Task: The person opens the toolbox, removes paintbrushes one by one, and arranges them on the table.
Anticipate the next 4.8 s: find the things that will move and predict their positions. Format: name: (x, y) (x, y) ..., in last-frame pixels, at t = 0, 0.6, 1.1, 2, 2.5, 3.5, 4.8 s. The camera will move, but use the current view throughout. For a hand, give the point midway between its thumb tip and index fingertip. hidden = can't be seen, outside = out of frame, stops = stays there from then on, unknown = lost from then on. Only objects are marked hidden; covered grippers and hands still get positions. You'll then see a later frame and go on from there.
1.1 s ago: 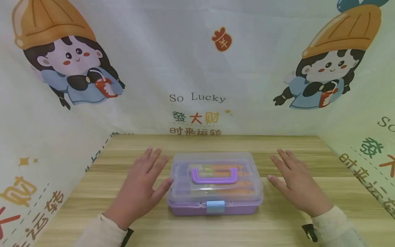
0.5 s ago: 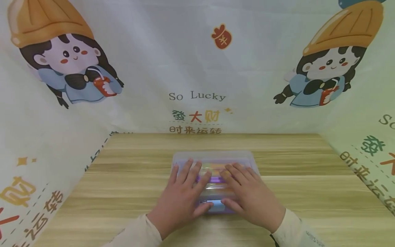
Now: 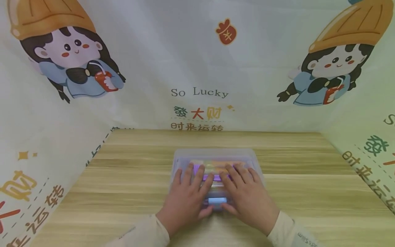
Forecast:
left hand: (208, 186) (206, 187) (206, 187) (206, 189) (206, 189) (197, 195) (202, 180)
right hand: (215, 185) (214, 189) (215, 189) (216, 189) (215, 189) (232, 188) (231, 174)

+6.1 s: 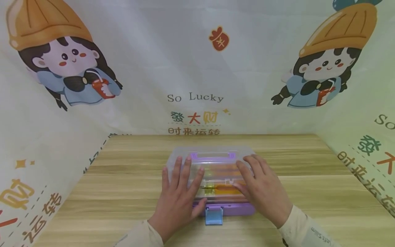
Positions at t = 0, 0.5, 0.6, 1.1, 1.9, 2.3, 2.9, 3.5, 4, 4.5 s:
purple toolbox with clear lid: (213, 181) (213, 180) (213, 180) (214, 180) (214, 179) (214, 177) (214, 175) stops
right hand: (228, 170) (229, 164) (229, 163) (229, 158) (228, 151) (227, 146) (225, 139) (225, 136) (215, 158) (213, 157)

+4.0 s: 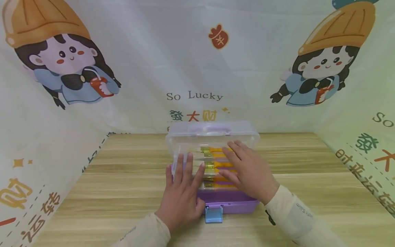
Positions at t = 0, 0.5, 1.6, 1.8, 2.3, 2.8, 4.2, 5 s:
right hand: (214, 156) (213, 156) (210, 138) (208, 136) (209, 135) (207, 145) (206, 156) (204, 158)

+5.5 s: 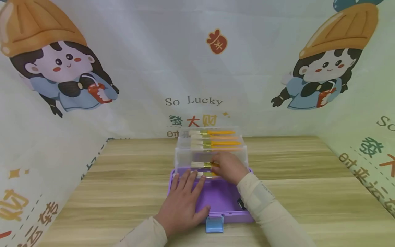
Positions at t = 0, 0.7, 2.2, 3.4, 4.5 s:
orange-handled paintbrush: (217, 165) (217, 166) (221, 154) (270, 147) (273, 161)
right hand: (205, 163) (207, 164) (208, 153) (254, 145) (259, 158)

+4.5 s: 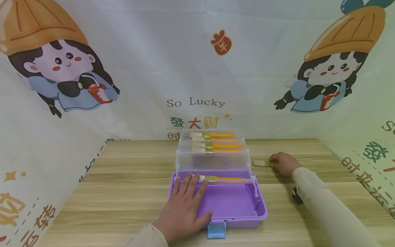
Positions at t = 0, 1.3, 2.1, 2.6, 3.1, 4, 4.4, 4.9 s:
orange-handled paintbrush: (223, 179) (223, 179) (222, 178) (223, 177) (220, 174) (219, 167) stops
right hand: (260, 161) (221, 163) (204, 167) (205, 169) (205, 169) (205, 165) stops

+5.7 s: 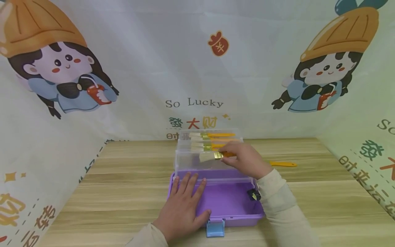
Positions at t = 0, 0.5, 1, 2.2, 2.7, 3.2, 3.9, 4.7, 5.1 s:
orange-handled paintbrush: (227, 154) (255, 150) (278, 162) (277, 172) stops
right hand: (213, 153) (239, 150) (261, 159) (260, 168) (251, 149) (226, 141) (206, 149) (204, 151) (205, 153)

